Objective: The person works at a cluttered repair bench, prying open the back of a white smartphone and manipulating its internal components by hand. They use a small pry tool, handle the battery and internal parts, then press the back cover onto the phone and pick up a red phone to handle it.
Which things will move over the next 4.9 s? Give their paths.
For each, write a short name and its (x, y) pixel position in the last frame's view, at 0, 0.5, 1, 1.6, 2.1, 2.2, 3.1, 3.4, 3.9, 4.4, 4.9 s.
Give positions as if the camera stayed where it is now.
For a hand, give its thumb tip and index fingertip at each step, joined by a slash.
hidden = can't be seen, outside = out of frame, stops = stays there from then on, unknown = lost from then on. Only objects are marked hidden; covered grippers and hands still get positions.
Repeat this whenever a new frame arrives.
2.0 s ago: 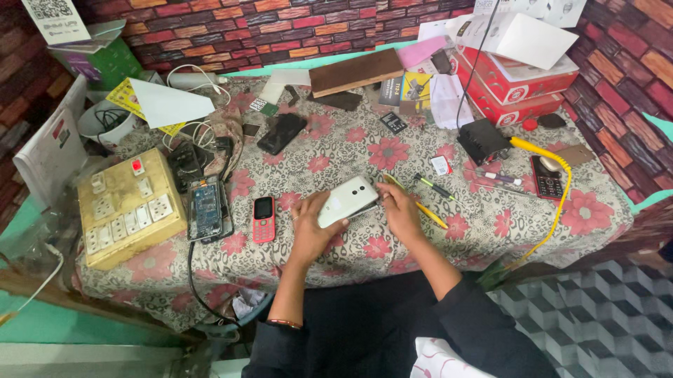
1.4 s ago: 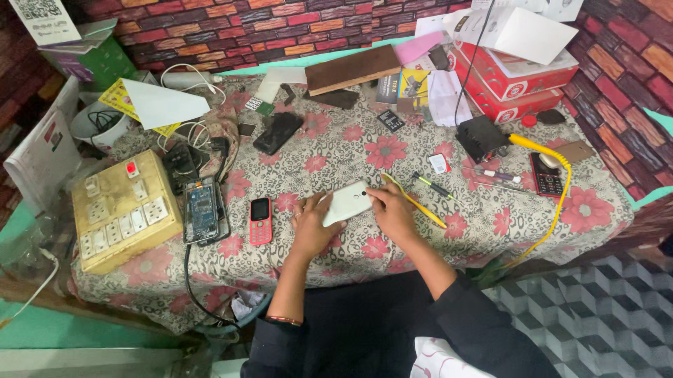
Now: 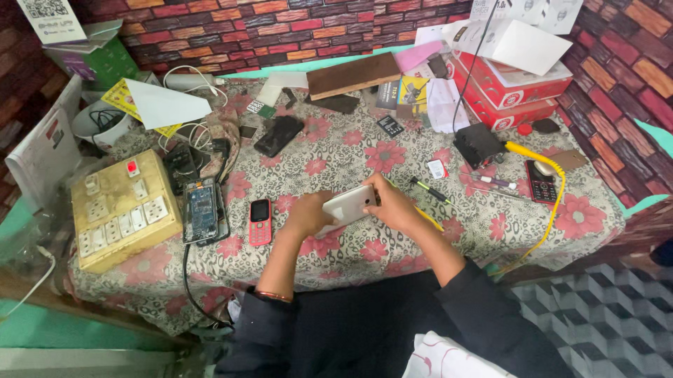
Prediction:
white smartphone: (346, 208) (342, 212) (342, 215) (344, 215) (344, 214) (344, 213) (345, 214) (343, 216) (361, 251) (362, 291) (363, 291)
left hand: (337, 223)/(336, 198) (331, 215)/(332, 212) (329, 222)/(330, 218) (332, 222)/(332, 217) (315, 220)/(317, 204) (314, 220)/(316, 206) (313, 213)/(317, 205) (311, 208)/(316, 199) (325, 241)/(328, 231) (330, 293)/(333, 281) (330, 300)/(324, 281)
right hand: (364, 209)/(366, 185) (362, 208)/(362, 189) (366, 197)/(361, 191) (372, 198)/(364, 192) (374, 195)/(366, 191) (374, 195)/(367, 191) (377, 199)/(372, 192) (370, 213)/(370, 193) (390, 249)/(391, 228) (387, 291)/(384, 275) (392, 293)/(386, 275)

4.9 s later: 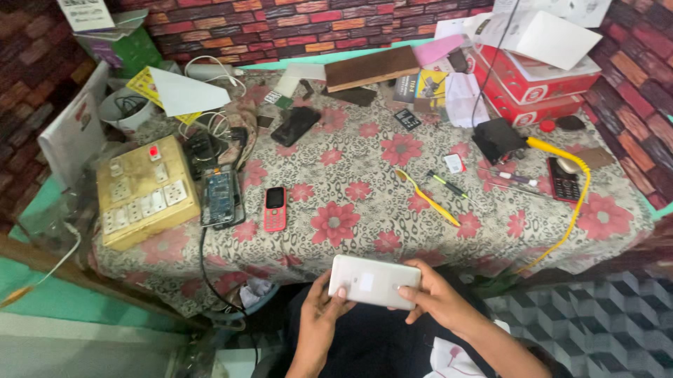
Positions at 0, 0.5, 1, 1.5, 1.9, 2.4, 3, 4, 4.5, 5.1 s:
white smartphone: (374, 282) (320, 191) (261, 172) (265, 180) stops
red keypad phone: (274, 209) (274, 209) (274, 209) (320, 202) (355, 206) (372, 206) (366, 195) (368, 198) (367, 201) (361, 200)
left hand: (340, 291)/(335, 273) (348, 279)/(359, 278) (390, 302)/(381, 295) (386, 311)/(382, 304) (408, 339)/(411, 329) (364, 204)/(367, 196) (363, 214)/(360, 195) (361, 215)/(361, 194) (358, 216)/(355, 193) (358, 215)/(351, 195)
right hand: (403, 288)/(397, 270) (344, 201)/(349, 188) (270, 207)/(269, 172) (341, 216)/(338, 194) (369, 214)/(371, 199) (378, 196)/(382, 174) (368, 187)/(371, 170) (380, 179)/(376, 170) (379, 178)/(376, 173) (374, 180)/(366, 168)

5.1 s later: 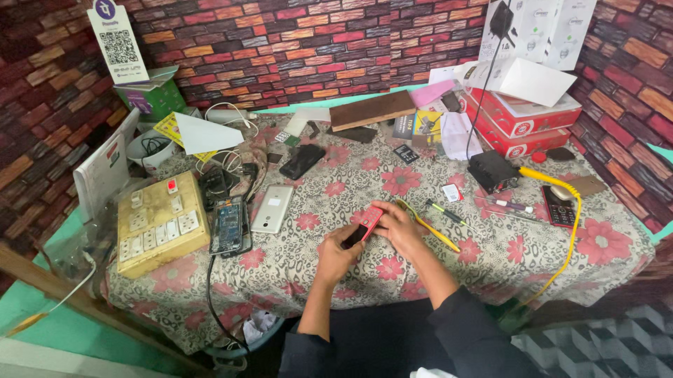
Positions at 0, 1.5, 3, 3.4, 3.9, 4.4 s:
red keypad phone: (364, 226) (365, 218) (362, 220) (362, 229) (354, 224) (374, 217)
left hand: (363, 245)/(355, 226) (364, 236)/(359, 214) (358, 237)/(353, 210) (354, 225)/(345, 206) (346, 223)/(341, 211) (376, 230)/(363, 214)
right hand: (377, 210)/(369, 199) (360, 224)/(355, 207) (360, 233)/(359, 206) (367, 235)/(356, 226) (361, 234)/(358, 213) (371, 235)/(367, 204)

